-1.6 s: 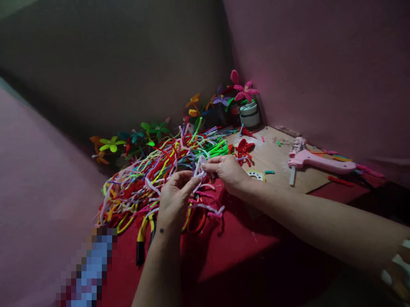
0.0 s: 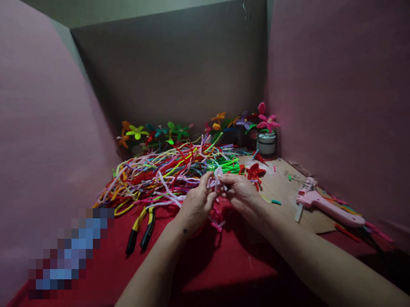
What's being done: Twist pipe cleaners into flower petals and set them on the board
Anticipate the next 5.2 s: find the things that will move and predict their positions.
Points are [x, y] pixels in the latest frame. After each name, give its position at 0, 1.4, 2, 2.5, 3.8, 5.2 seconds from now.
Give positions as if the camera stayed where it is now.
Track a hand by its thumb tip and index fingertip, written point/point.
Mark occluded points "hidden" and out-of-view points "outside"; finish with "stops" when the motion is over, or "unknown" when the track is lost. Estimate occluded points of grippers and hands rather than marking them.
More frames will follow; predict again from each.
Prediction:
left hand: [216, 193]/[216, 174] [212, 185]/[215, 188] [208, 182]/[208, 186] [213, 184]/[212, 189] [212, 184]/[211, 190] [215, 184]/[214, 183]
right hand: [218, 178]/[219, 180] [216, 172]/[217, 175] [207, 194]/[208, 191] [210, 180]/[212, 182] [215, 179]/[215, 187] [212, 177]/[213, 183]

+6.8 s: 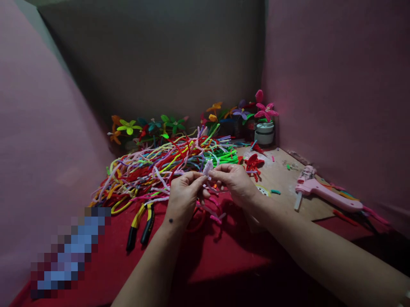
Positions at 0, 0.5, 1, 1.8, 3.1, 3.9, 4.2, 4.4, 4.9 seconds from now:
lavender pipe cleaner petal: [208, 169] [207, 168] [207, 167] [211, 170] [211, 169] [214, 168] [215, 167] [217, 168] [221, 165]
left hand: [209, 175]/[208, 179] [207, 175]/[206, 181] [206, 175]/[204, 178] [213, 178]/[209, 186] [210, 178]/[209, 182] [210, 180]/[210, 181] [212, 181]/[211, 184] [216, 189]/[210, 196] [217, 189]/[213, 197]
right hand: [209, 172]/[212, 177] [206, 176]/[209, 180] [207, 175]/[209, 178] [211, 168]/[211, 178] [206, 173]/[206, 178] [208, 172]/[210, 177] [208, 173]/[209, 176] [212, 170]/[213, 177] [215, 167]/[217, 170]

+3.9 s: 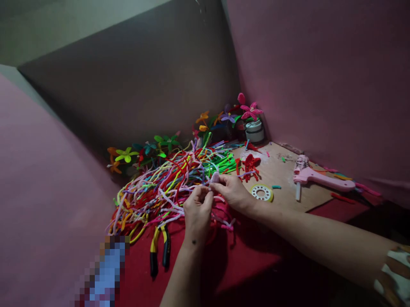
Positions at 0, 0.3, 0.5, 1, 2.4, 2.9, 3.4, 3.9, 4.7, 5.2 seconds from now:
lavender pipe cleaner petal: [215, 179] [216, 179] [218, 178] [221, 174] [204, 190] [207, 190] [209, 191] [212, 183] stops
left hand: [214, 192]/[213, 193] [215, 192]/[215, 195] [221, 198]/[217, 207] [222, 198]/[221, 206] [211, 193]/[211, 199] [211, 191]/[211, 193] [205, 188]/[207, 190] [216, 192]/[214, 195] [214, 192]/[214, 197] [212, 192]/[211, 195]
right hand: [210, 185]/[213, 189] [210, 186]/[211, 188] [213, 181]/[215, 188] [215, 179]/[218, 180] [208, 202]/[216, 205] [212, 200]/[216, 202] [213, 199]/[217, 202] [214, 190]/[216, 193] [215, 188]/[218, 194] [212, 187]/[217, 193]

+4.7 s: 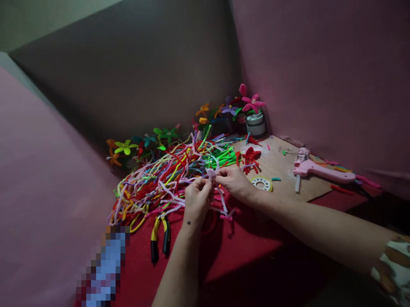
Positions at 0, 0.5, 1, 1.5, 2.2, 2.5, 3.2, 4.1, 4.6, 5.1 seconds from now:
lavender pipe cleaner petal: [211, 175] [212, 175] [213, 172] [219, 170] [218, 168] [216, 169] hidden [217, 174] [218, 167] [218, 167]
red and yellow handled scissors: [209, 222] [209, 222] [209, 222] [209, 222] [196, 237] [191, 244] [212, 205] [215, 205] [185, 253] [190, 224]
left hand: [213, 183]/[213, 188] [212, 183]/[210, 187] [208, 178]/[208, 183] [196, 188]/[196, 193] unknown

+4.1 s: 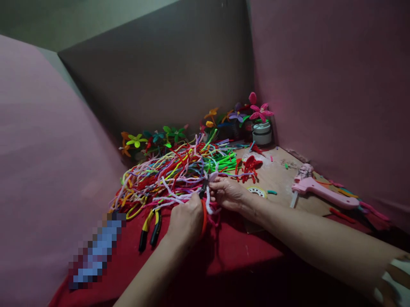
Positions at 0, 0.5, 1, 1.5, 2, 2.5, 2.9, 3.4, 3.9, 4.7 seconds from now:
lavender pipe cleaner petal: [213, 177] [215, 171] [215, 170] [216, 170] [218, 172] [226, 150] [265, 171] stops
red and yellow handled scissors: [204, 207] [168, 248] [179, 222] [185, 216] [182, 221] stops
long lavender pipe cleaner: hidden [185, 201] [185, 201] [185, 201] [211, 188] [211, 183] [211, 182] [198, 188] [210, 173] [218, 184]
left hand: [195, 207]/[198, 205] [172, 250]/[174, 245] [171, 227]/[178, 221] [184, 213]/[184, 213] [220, 190]/[214, 197] [224, 162]/[218, 169] [223, 154]/[221, 155] [192, 191]/[190, 196] [206, 182]/[209, 181] [207, 193]/[212, 194]
right hand: [207, 187]/[211, 185] [212, 177]/[212, 176] [212, 176]/[216, 181] [214, 176]/[217, 179] [211, 176]/[214, 179] [213, 174]/[216, 187] [211, 177]/[221, 192] [209, 182]/[218, 196] [213, 170]/[207, 175] [226, 160]/[228, 162]

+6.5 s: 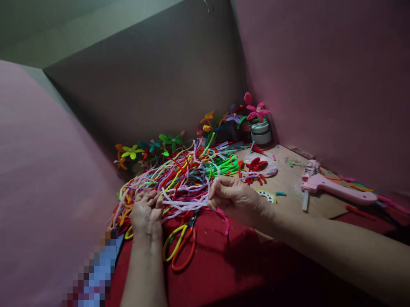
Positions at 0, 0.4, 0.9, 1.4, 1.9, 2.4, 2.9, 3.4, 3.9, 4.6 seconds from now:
long lavender pipe cleaner: [186, 204] [189, 194] [206, 183] [198, 188] [203, 184] [200, 189] [196, 186] [197, 190] [199, 189] [202, 189]
right hand: [214, 186]/[216, 198] [222, 166]/[226, 172] [228, 159]/[227, 158] [216, 176]/[217, 168] [211, 188]/[204, 189] [212, 189]/[203, 186] [208, 190]/[209, 193] [209, 201]/[218, 209] [212, 193]/[207, 194] [213, 190]/[211, 190]

